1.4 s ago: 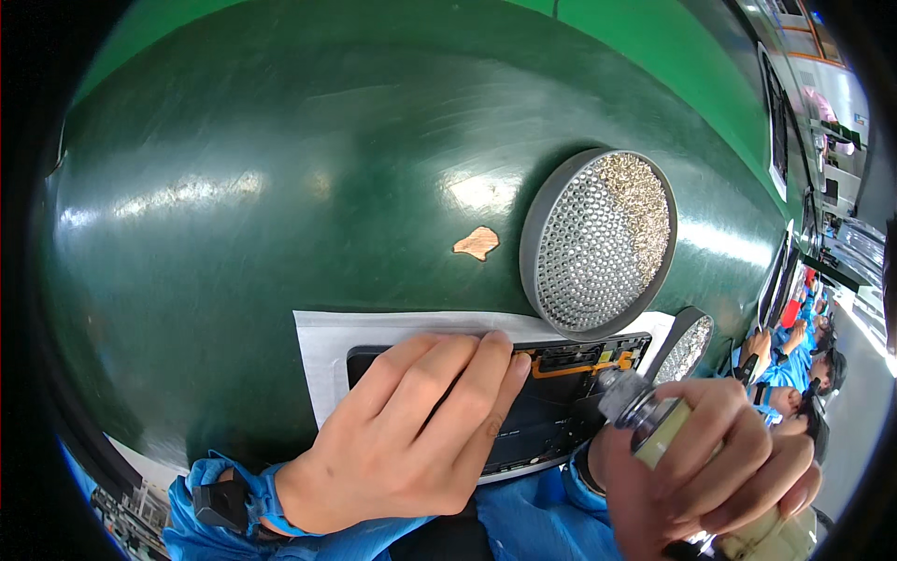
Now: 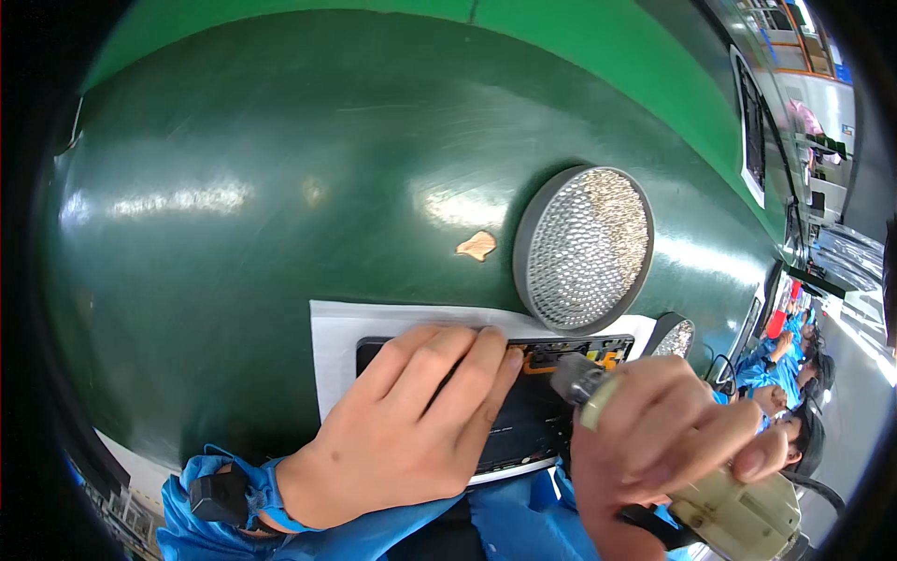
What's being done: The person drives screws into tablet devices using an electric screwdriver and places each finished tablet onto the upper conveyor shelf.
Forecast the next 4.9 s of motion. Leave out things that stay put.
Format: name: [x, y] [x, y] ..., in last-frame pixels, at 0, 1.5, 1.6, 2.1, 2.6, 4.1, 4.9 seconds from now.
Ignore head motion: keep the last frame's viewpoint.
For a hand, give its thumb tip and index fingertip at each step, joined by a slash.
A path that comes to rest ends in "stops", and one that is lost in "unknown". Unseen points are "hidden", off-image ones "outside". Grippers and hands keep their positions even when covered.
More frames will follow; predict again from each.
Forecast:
pale green electric screwdriver: [680, 466] [679, 460] [678, 460] [671, 466] [727, 440] [792, 418] [792, 418]
black tablet shell on white sheet: [507, 407] [507, 407] [507, 407] [507, 407] [507, 407] outside hidden
left hand: [480, 408]/[510, 359] [505, 389]/[517, 354] [505, 389]/[515, 354] [493, 392]/[503, 353] [440, 415]/[485, 372] unknown
right hand: outside/[790, 475] outside/[792, 466] outside/[792, 460] outside/[770, 486] outside/[798, 462] [702, 494]/[682, 468] outside

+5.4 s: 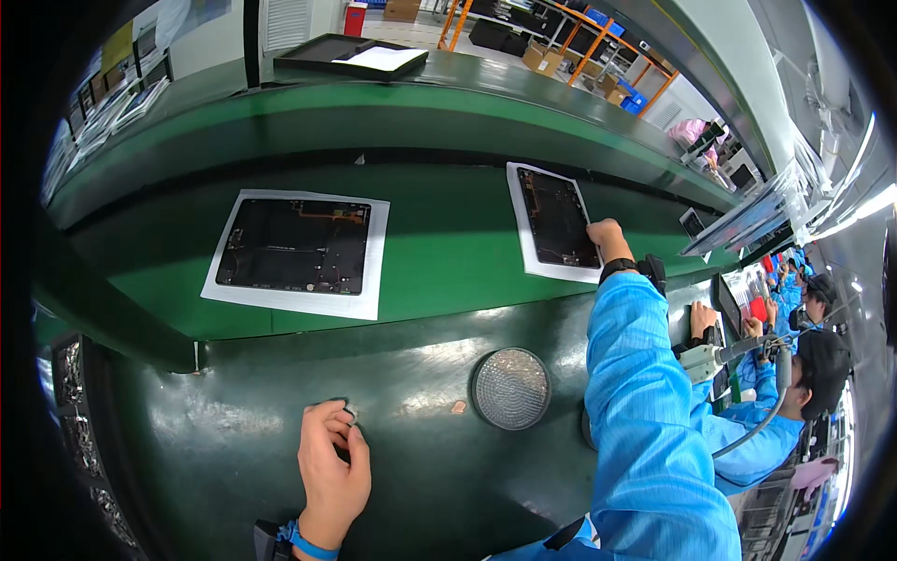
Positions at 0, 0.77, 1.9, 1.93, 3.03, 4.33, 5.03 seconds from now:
pale green electric screwdriver: [697, 366] [697, 366] [697, 366] [697, 366] [677, 425] stops
black tablet shell on white sheet: [556, 219] [458, 264] [510, 482] [509, 481] [521, 496] stops
left hand: [352, 433]/[341, 406] [407, 390]/[431, 358] [432, 507]/[419, 480] [433, 507]/[422, 480] [496, 473]/[505, 438] stops
right hand: [589, 229]/[597, 223] [495, 272]/[496, 275] [582, 463]/[594, 464] [581, 460]/[594, 461] [687, 446]/[712, 409] [662, 454]/[703, 416] [684, 461]/[707, 415]

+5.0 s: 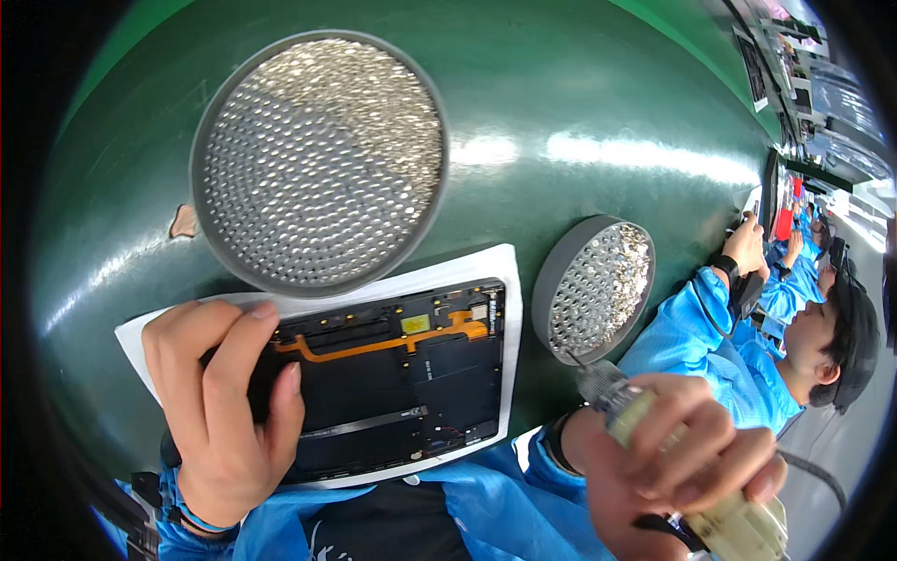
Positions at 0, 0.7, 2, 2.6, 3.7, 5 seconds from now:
pale green electric screwdriver: [687, 470] [700, 400] [645, 461] [647, 474] [605, 456] [488, 527]
left hand: [278, 367]/[265, 308] [287, 371]/[278, 304] [265, 394]/[256, 342] [269, 402]/[256, 342] [272, 403]/[260, 354] [292, 400]/[273, 353]
right hand: outside/[763, 488] [596, 548]/[807, 368] unknown

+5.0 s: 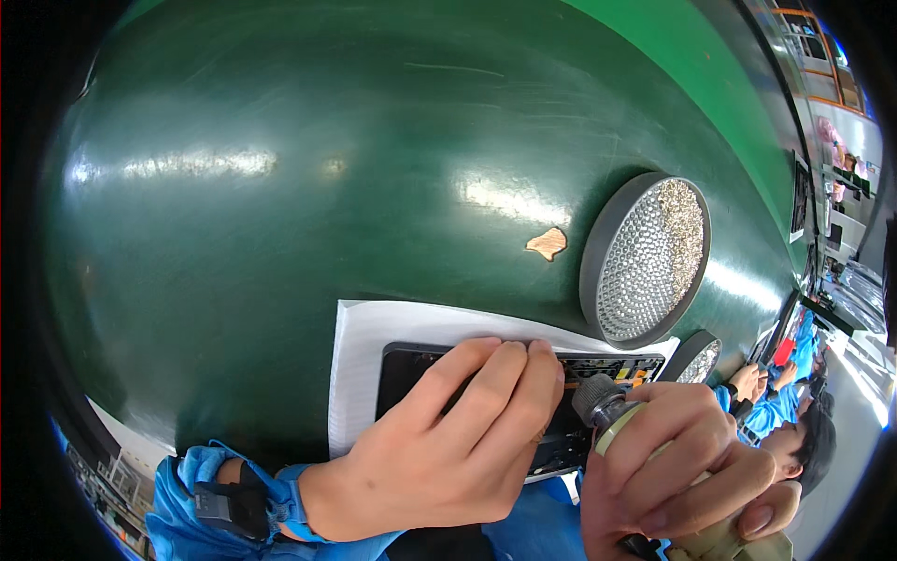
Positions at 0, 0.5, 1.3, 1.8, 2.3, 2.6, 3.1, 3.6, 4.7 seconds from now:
pale green electric screwdriver: [687, 484] [721, 487] [746, 432] [745, 444] [686, 498] [680, 489] [673, 518] [756, 478] [811, 403]
black tablet shell on white sheet: [540, 418] [540, 418] [540, 418] [540, 418] [540, 418] [540, 418] [540, 418] [540, 471] outside
small round perforated screw tray: [694, 359] [694, 359] [694, 359] [694, 359] [694, 359] [694, 359] [694, 359] hidden [678, 375]
left hand: [511, 414]/[535, 373] [505, 422]/[536, 372] [497, 429]/[531, 374] [494, 428]/[536, 384] [523, 410]/[541, 372] [521, 413]/[530, 374] [513, 419]/[527, 381] [382, 433]/[349, 367] unknown
right hand: outside/[793, 517] outside/[817, 503] [740, 552]/[838, 417] outside/[822, 445] outside/[800, 522] [695, 558]/[765, 506] outside/[758, 539] [716, 540]/[805, 455] [623, 378]/[710, 359]

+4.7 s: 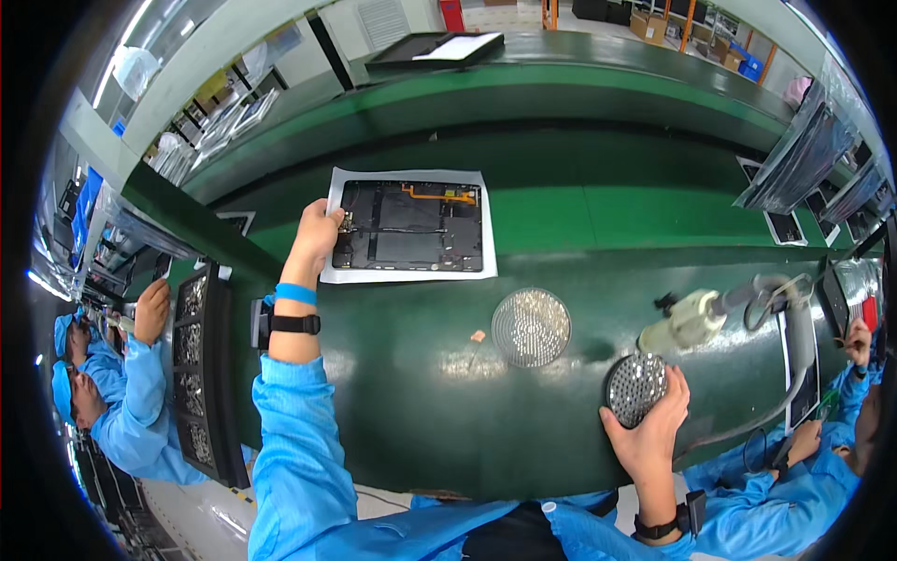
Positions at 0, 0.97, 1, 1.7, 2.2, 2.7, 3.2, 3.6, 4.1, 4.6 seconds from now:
black tablet shell on white sheet: [409, 226] [386, 260] stops
small round perforated screw tray: [638, 390] [555, 437] [554, 434] [542, 427] [544, 442] [547, 438] [543, 442] stops
left hand: [344, 211]/[345, 206] [443, 340]/[449, 325] [448, 341]/[455, 328] [461, 346]/[470, 337] stops
right hand: [610, 415]/[671, 369] [551, 480]/[576, 411] [553, 480]/[579, 407] [525, 468]/[573, 396] [522, 473]/[572, 424] [521, 468]/[572, 426] [520, 472]/[570, 432] stops

